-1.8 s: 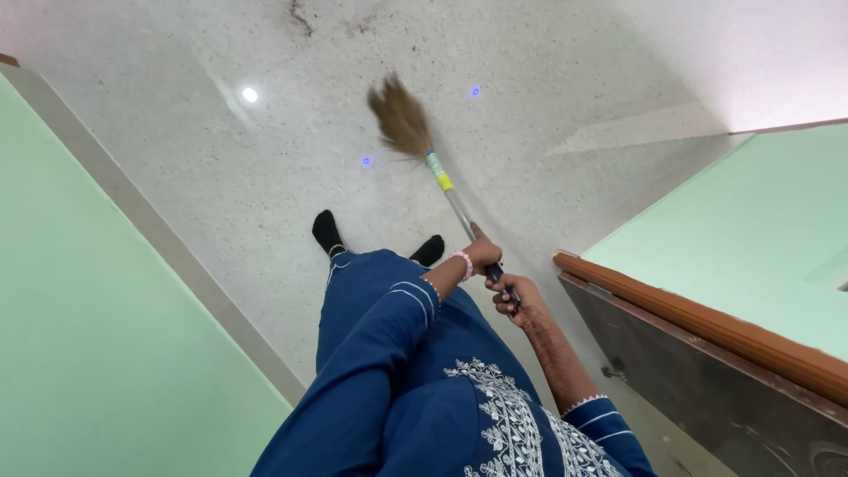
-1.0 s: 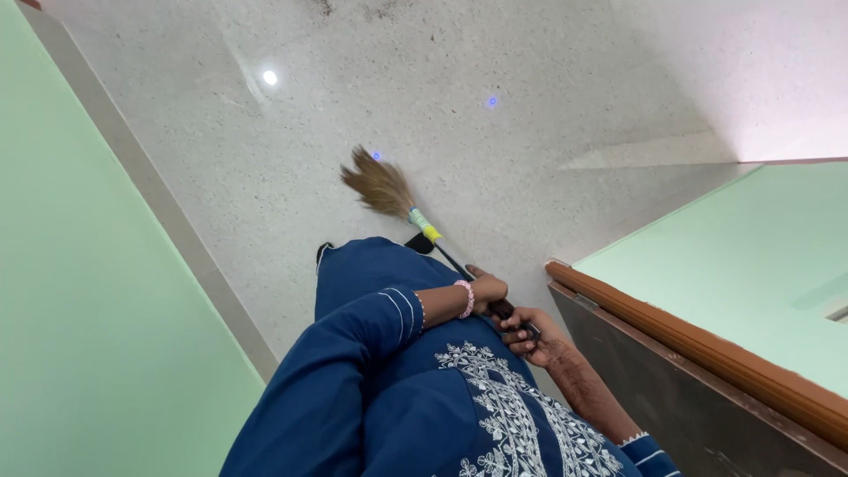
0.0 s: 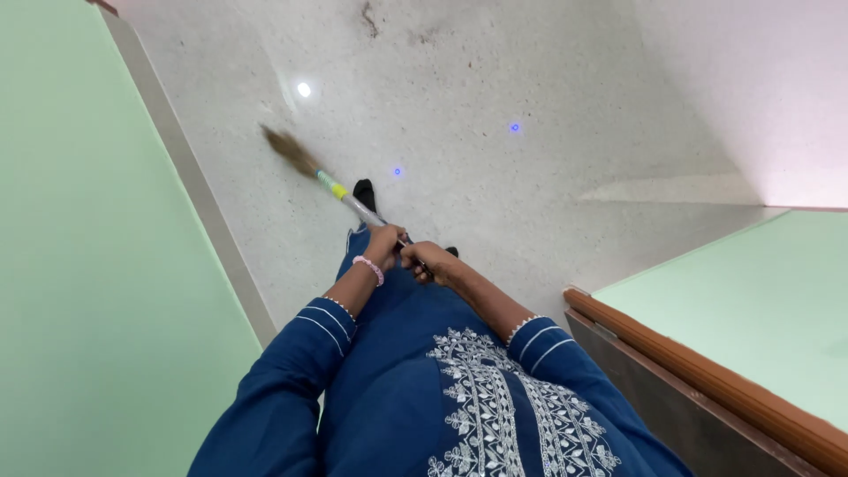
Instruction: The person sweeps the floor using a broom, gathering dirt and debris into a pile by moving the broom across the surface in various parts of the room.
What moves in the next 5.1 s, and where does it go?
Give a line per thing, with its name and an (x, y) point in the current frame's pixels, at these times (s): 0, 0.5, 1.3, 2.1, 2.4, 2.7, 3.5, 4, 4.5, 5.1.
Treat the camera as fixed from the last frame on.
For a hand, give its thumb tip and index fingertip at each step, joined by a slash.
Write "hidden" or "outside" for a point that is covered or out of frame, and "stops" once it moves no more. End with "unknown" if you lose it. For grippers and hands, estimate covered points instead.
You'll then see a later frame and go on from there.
grass broom with silver handle and yellow band: (339, 192) (283, 110) (423, 11) (363, 63) (474, 42) (473, 37) (497, 7) outside outside outside
left hand: (404, 233)/(371, 223) (350, 163)/(317, 155) (438, 110)/(418, 86) (408, 157)/(379, 136) (487, 145)/(464, 118) (517, 156)/(480, 132) (524, 111)/(493, 94) (318, 3)/(280, 5) outside outside
right hand: (404, 257)/(412, 257) (343, 171)/(350, 171) (417, 111)/(419, 109) (401, 167)/(410, 169) (474, 156)/(474, 152) (517, 169)/(509, 167) (514, 112)/(513, 114) (309, 5)/(314, 7) outside outside

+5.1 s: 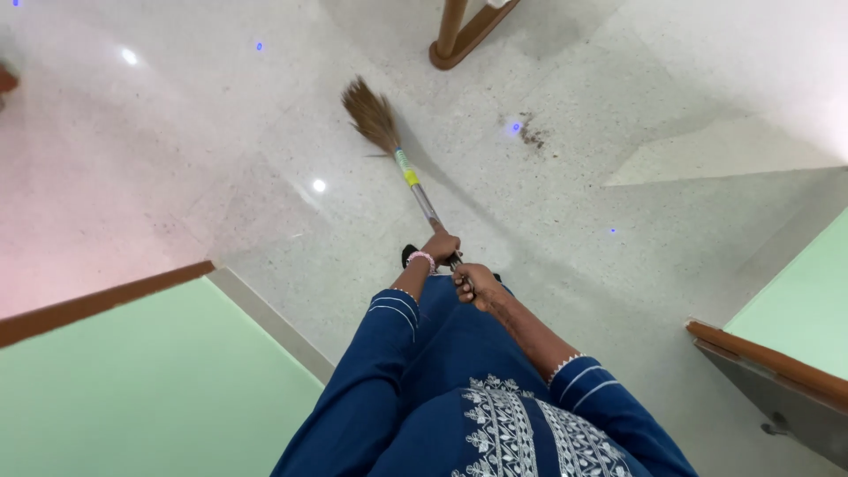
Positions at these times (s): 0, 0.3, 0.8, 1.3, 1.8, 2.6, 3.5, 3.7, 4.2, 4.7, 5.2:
grass broom with silver handle and yellow band: (411, 178) (496, 165) (465, 246) (561, 194) (517, 98) (558, 50) (545, 123) (575, 136) (654, 123) (625, 201) (717, 79)
left hand: (456, 243)/(424, 222) (508, 242)/(482, 212) (511, 305)/(476, 278) (553, 271)/(531, 235) (524, 195)/(521, 179) (541, 136)/(526, 107) (552, 220)/(527, 186) (574, 230)/(548, 196) (652, 236)/(621, 198) (647, 297)/(609, 264) (691, 188)/(666, 150)
right hand: (455, 274)/(462, 276) (501, 272)/(504, 271) (523, 347)/(521, 342) (548, 299)/(543, 291) (537, 210)/(528, 205) (550, 134)/(554, 132) (558, 234)/(557, 236) (580, 241)/(577, 240) (669, 252)/(671, 253) (681, 303)/(674, 303) (695, 198)/(686, 197)

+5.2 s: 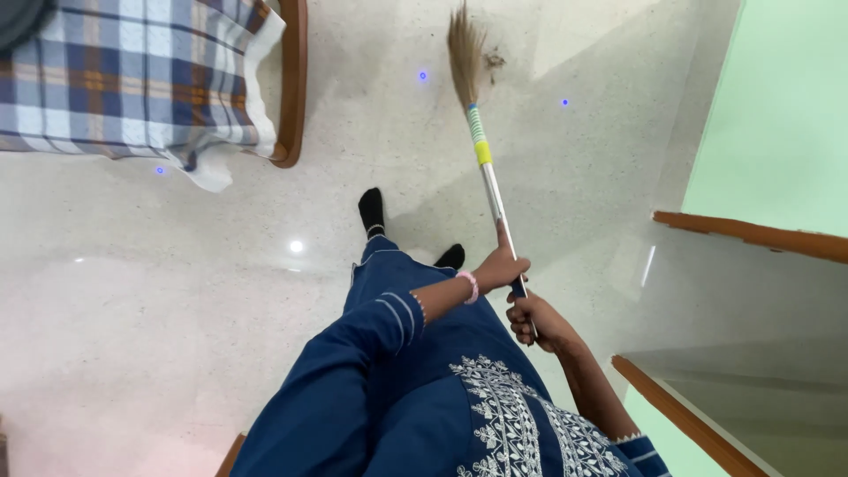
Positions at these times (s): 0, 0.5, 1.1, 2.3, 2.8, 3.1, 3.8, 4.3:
grass broom with silver handle and yellow band: (484, 154) (357, 132) (310, 70) (338, 88) (353, 119) (403, 32) outside outside
left hand: (522, 263)/(488, 224) (416, 213)/(382, 188) (376, 159)/(342, 139) (406, 206)/(369, 180) (427, 209)/(389, 186) (443, 157)/(411, 126) (414, 82)/(386, 43) (390, 54)/(369, 23)
right hand: (515, 307)/(511, 300) (409, 237)/(408, 237) (365, 186)/(368, 184) (389, 244)/(391, 231) (419, 233)/(419, 231) (427, 185)/(431, 180) (388, 84)/(399, 81) (367, 30)/(373, 35)

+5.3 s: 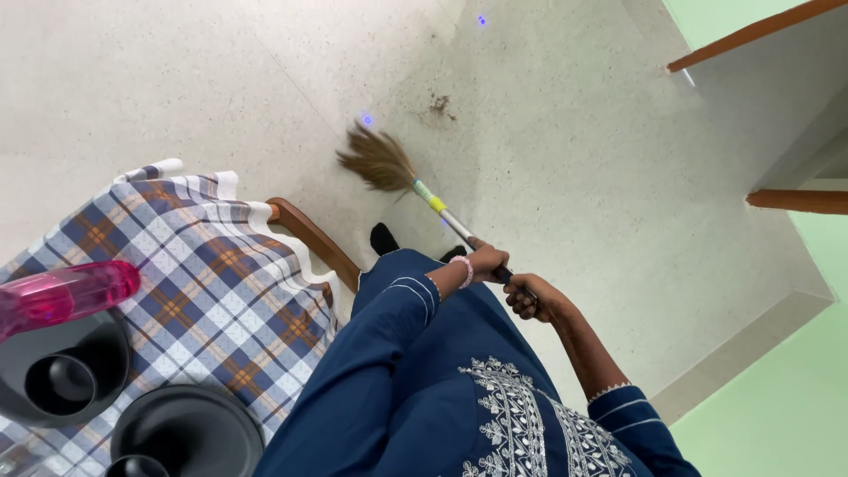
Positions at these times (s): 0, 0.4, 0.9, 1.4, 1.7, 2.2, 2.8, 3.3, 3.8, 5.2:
grass broom with silver handle and yellow band: (437, 204) (445, 155) (454, 223) (494, 152) (541, 249) (486, 239) (439, 106) (570, 285) (543, 199) (498, 170)
left hand: (507, 260)/(503, 261) (513, 242)/(483, 230) (515, 284)/(495, 271) (509, 274)/(476, 238) (483, 321)/(488, 283) (438, 301)/(441, 265) (420, 201)/(409, 161) (495, 326)/(511, 296) (496, 265)/(491, 230) (444, 228)/(453, 196)
right hand: (507, 285)/(518, 288) (519, 283)/(523, 284) (523, 317)/(527, 320) (501, 326)/(496, 316) (454, 338)/(454, 331) (418, 309)/(422, 313) (401, 229)/(408, 236) (473, 328)/(477, 333) (488, 292)/(492, 298) (431, 225)/(432, 239)

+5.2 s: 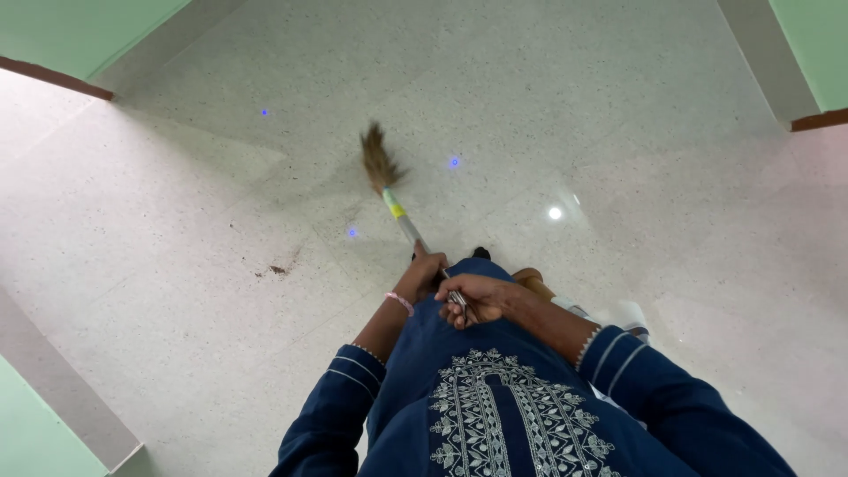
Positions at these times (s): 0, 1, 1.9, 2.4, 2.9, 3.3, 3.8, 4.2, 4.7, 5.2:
grass broom with silver handle and yellow band: (396, 211) (521, 45) outside outside (271, 1) outside outside outside outside (227, 68)
left hand: (448, 261)/(420, 240) (556, 113)/(525, 104) (520, 17)/(486, 5) (448, 12)/(416, 28) (370, 10)/(346, 40) outside outside outside outside (312, 51)/(293, 82)
right hand: (441, 294)/(453, 297) (557, 137)/(560, 141) (517, 25)/(523, 21) (455, 12)/(464, 5) outside outside outside outside outside (297, 23)/(301, 13)

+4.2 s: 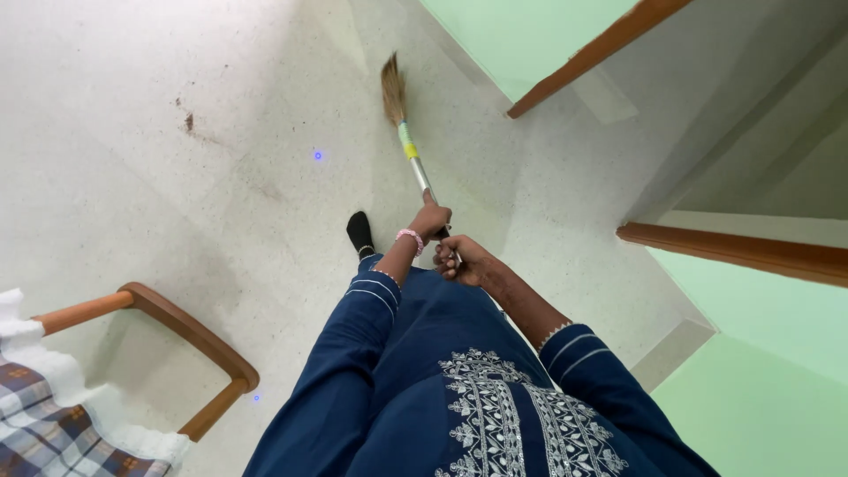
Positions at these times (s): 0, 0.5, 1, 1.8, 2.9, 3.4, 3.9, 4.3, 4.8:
grass broom with silver handle and yellow band: (411, 151) (448, 200) (259, 118) (385, 39) outside outside outside outside outside
left hand: (449, 215)/(423, 193) (458, 266)/(450, 247) (313, 190)/(294, 168) (426, 120)/(405, 106) (369, 7)/(349, 6) outside outside outside outside
right hand: (445, 254)/(451, 252) (417, 275)/(423, 278) (277, 204)/(287, 208) (406, 128)/(411, 126) outside outside outside outside outside

